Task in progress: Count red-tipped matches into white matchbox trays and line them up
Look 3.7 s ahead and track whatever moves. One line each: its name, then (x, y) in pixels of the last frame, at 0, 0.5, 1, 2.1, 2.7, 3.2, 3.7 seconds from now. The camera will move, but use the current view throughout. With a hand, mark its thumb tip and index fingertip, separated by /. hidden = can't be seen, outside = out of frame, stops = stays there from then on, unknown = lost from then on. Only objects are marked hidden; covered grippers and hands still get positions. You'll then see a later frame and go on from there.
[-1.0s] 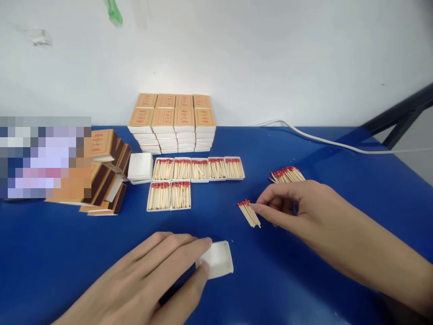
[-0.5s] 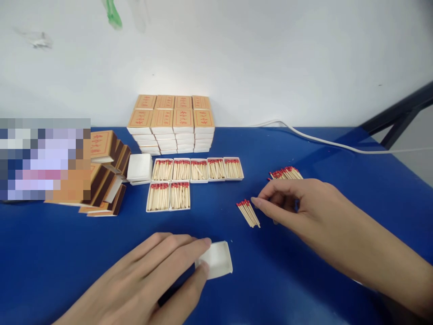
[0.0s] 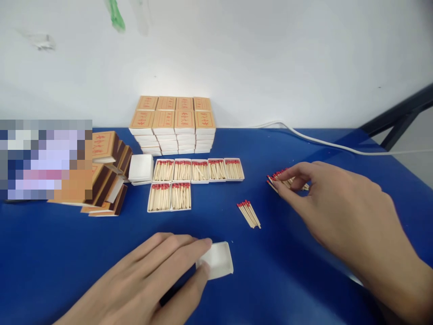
few red-tipped matches: hidden hidden hidden hidden (283, 185) (274, 192) (274, 191)
left hand: (185, 303)/(206, 276) (185, 298)/(206, 273) (188, 304)/(206, 271) (178, 291)/(206, 273) (176, 287)/(206, 272) (181, 292)/(206, 273) (179, 292)/(207, 274)
right hand: (278, 181)/(280, 184) (273, 183)/(278, 187) (276, 181)/(279, 186) (263, 192)/(265, 202) (282, 180)/(291, 190) (274, 184)/(283, 197) (271, 182)/(280, 197)

